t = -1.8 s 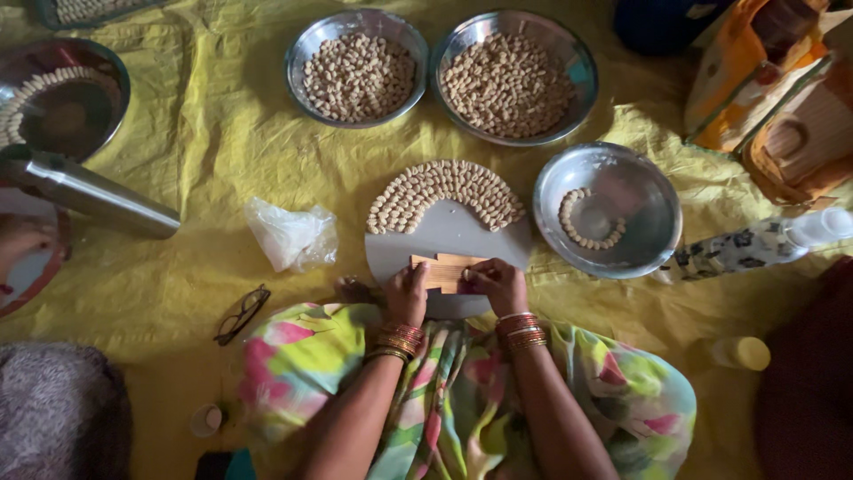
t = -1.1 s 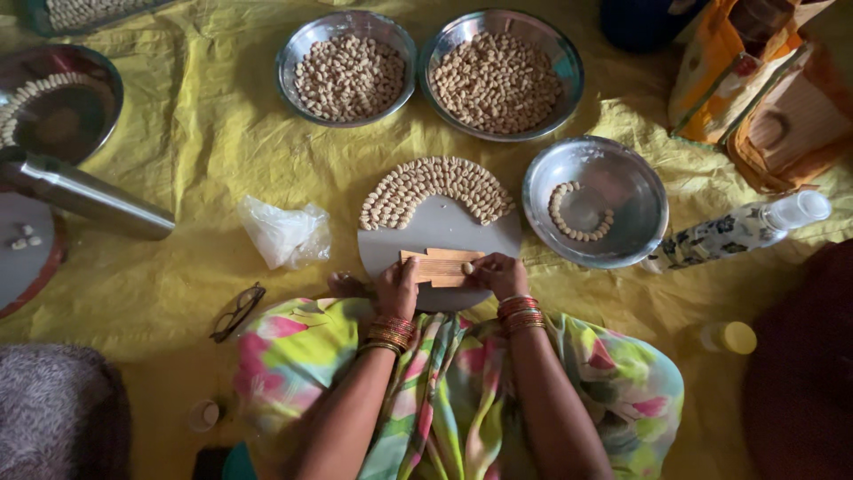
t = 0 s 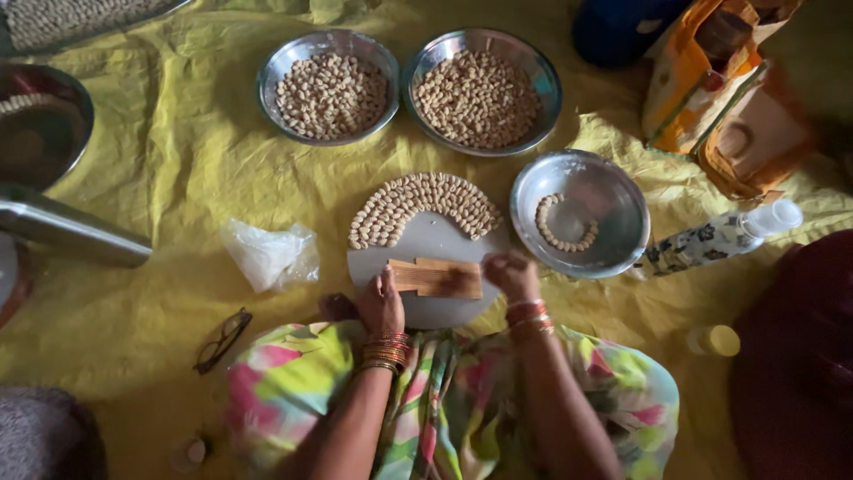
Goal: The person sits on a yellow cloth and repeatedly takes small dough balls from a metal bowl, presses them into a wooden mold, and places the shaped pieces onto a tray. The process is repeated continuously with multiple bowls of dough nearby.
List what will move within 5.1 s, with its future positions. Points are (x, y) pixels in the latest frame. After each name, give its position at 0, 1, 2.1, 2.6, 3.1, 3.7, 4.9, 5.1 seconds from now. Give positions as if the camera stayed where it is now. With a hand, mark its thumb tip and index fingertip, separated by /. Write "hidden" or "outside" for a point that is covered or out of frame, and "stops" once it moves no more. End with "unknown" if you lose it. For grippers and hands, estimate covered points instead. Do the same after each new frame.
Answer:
left hand: (388, 267)/(387, 275) (408, 271)/(400, 269) (453, 297)/(459, 281) (443, 305)/(461, 288) (445, 306)/(457, 294) (447, 299)/(451, 303) stops
right hand: (487, 265)/(489, 261) (569, 187)/(573, 188) (451, 321)/(453, 303) (454, 316)/(451, 304) (462, 310)/(453, 298) (465, 300)/(458, 296) (453, 305)/(452, 296) (457, 301)/(457, 294)

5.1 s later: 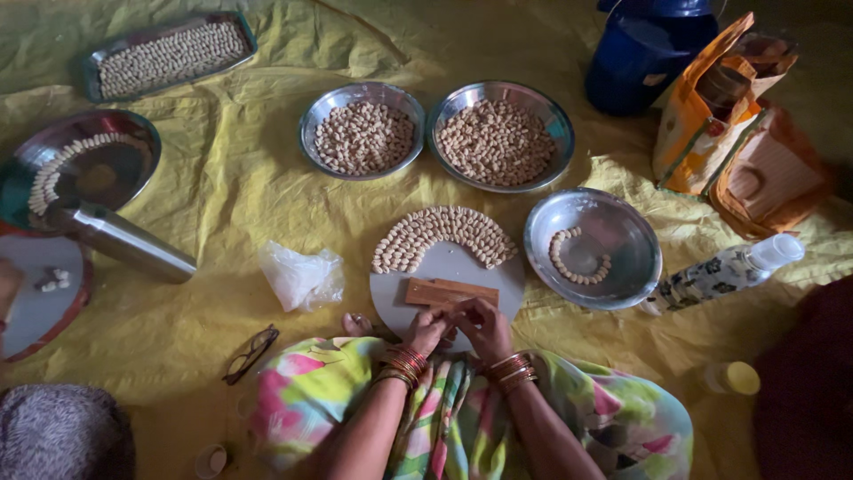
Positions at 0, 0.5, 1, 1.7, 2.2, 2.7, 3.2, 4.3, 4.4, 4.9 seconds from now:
left hand: (453, 315)/(456, 320) (441, 313)/(444, 325) (439, 319)/(443, 309) (447, 309)/(453, 311) (443, 319)/(449, 322) (443, 316)/(444, 321) (441, 314)/(442, 324) (397, 309)/(400, 302) (396, 310)/(396, 298) (409, 308)/(401, 292)
right hand: (457, 316)/(457, 309) (485, 303)/(484, 296) (481, 303)/(480, 294) (462, 314)/(457, 304) (455, 321)/(453, 312) (452, 319)/(451, 314) (452, 320)/(452, 314) (490, 298)/(489, 289) (490, 297)/(490, 291) (503, 289)/(494, 295)

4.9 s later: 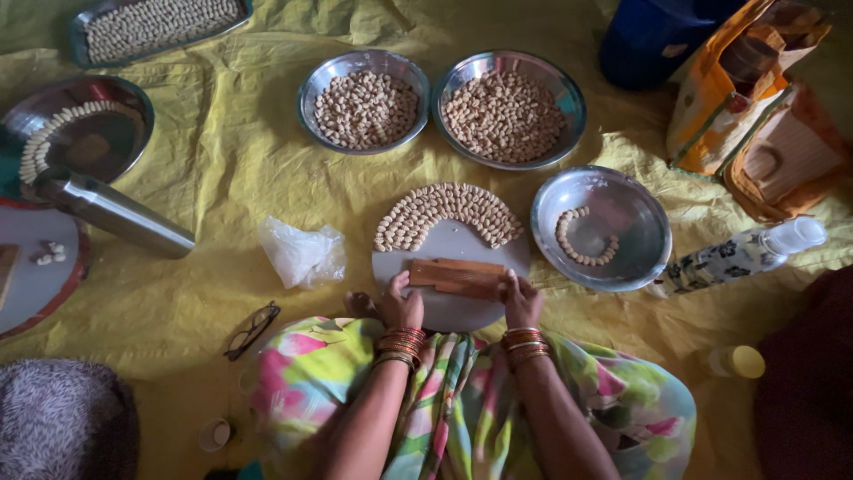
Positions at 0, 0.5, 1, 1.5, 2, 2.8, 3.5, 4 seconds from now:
left hand: (413, 290)/(405, 273) (416, 278)/(408, 271) (431, 280)/(434, 294) (430, 281)/(430, 297) (429, 283)/(419, 299) (424, 284)/(414, 302) (417, 279)/(418, 284) (412, 273)/(413, 290)
right hand: (510, 272)/(500, 277) (506, 279)/(503, 277) (503, 278)/(500, 279) (476, 289)/(475, 281) (473, 292)/(466, 284) (473, 288)/(475, 282) (483, 286)/(486, 283) (483, 280)/(483, 273)

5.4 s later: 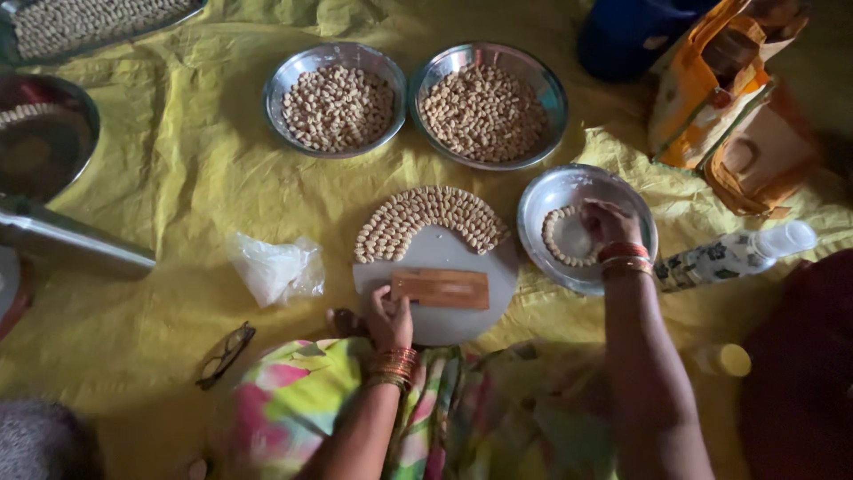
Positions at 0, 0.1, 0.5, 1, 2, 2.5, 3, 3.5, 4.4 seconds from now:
left hand: (405, 296)/(389, 289) (406, 296)/(386, 286) (419, 291)/(409, 287) (421, 292)/(416, 293) (431, 296)/(428, 296) (430, 298)/(423, 279) (433, 300)/(431, 282) (441, 299)/(454, 299) (435, 295)/(442, 291)
right hand: (585, 207)/(585, 203) (591, 198)/(591, 201) (587, 204)/(591, 196) (588, 199)/(587, 192) (567, 195)/(567, 182) (427, 424)/(405, 398) (437, 334)/(440, 309) (438, 322)/(436, 309) (447, 322)/(440, 306)

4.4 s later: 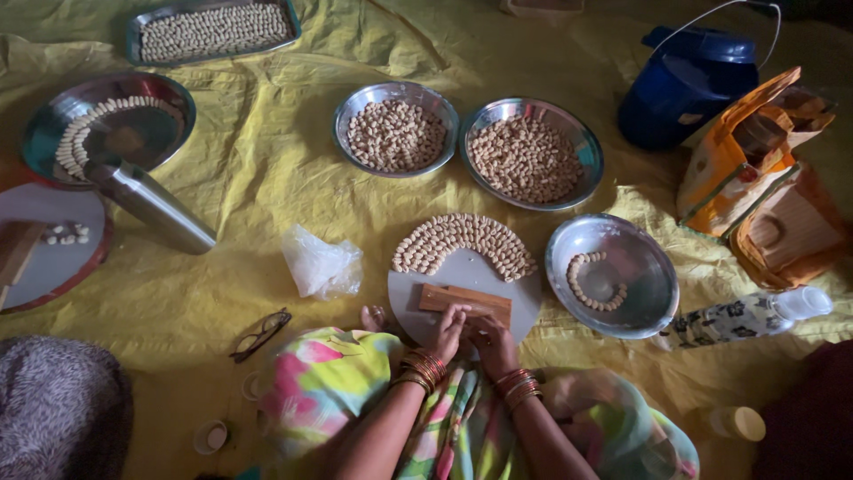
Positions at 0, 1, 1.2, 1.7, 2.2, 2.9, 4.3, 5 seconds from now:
left hand: (462, 311)/(469, 310) (457, 326)/(460, 303) (462, 322)/(461, 305) (462, 325)/(461, 299) (455, 325)/(466, 313) (456, 331)/(461, 310) (468, 317)/(470, 313) (468, 314)/(468, 320)
right hand: (472, 336)/(468, 319) (477, 322)/(472, 320) (476, 323)/(474, 321) (500, 322)/(496, 309) (494, 317)/(495, 311) (483, 320)/(482, 308) (474, 323)/(474, 313) (476, 321)/(476, 315)

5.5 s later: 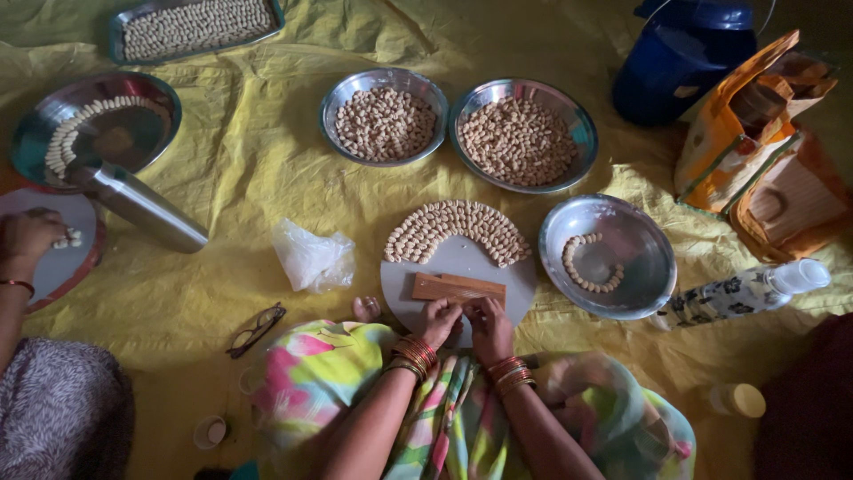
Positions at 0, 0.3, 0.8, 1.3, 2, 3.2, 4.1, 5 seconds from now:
left hand: (462, 305)/(461, 310) (462, 308)/(460, 313) (464, 310)/(458, 317) (453, 312)/(452, 308) (443, 310)/(446, 298) (417, 296)/(404, 288) (443, 294)/(442, 294) (445, 292)/(440, 294)
right hand: (470, 312)/(469, 305) (469, 310)/(469, 305) (487, 311)/(484, 299) (483, 308)/(480, 299) (503, 292)/(500, 293) (495, 297)/(497, 300) (479, 304)/(478, 299) (474, 303)/(473, 295)

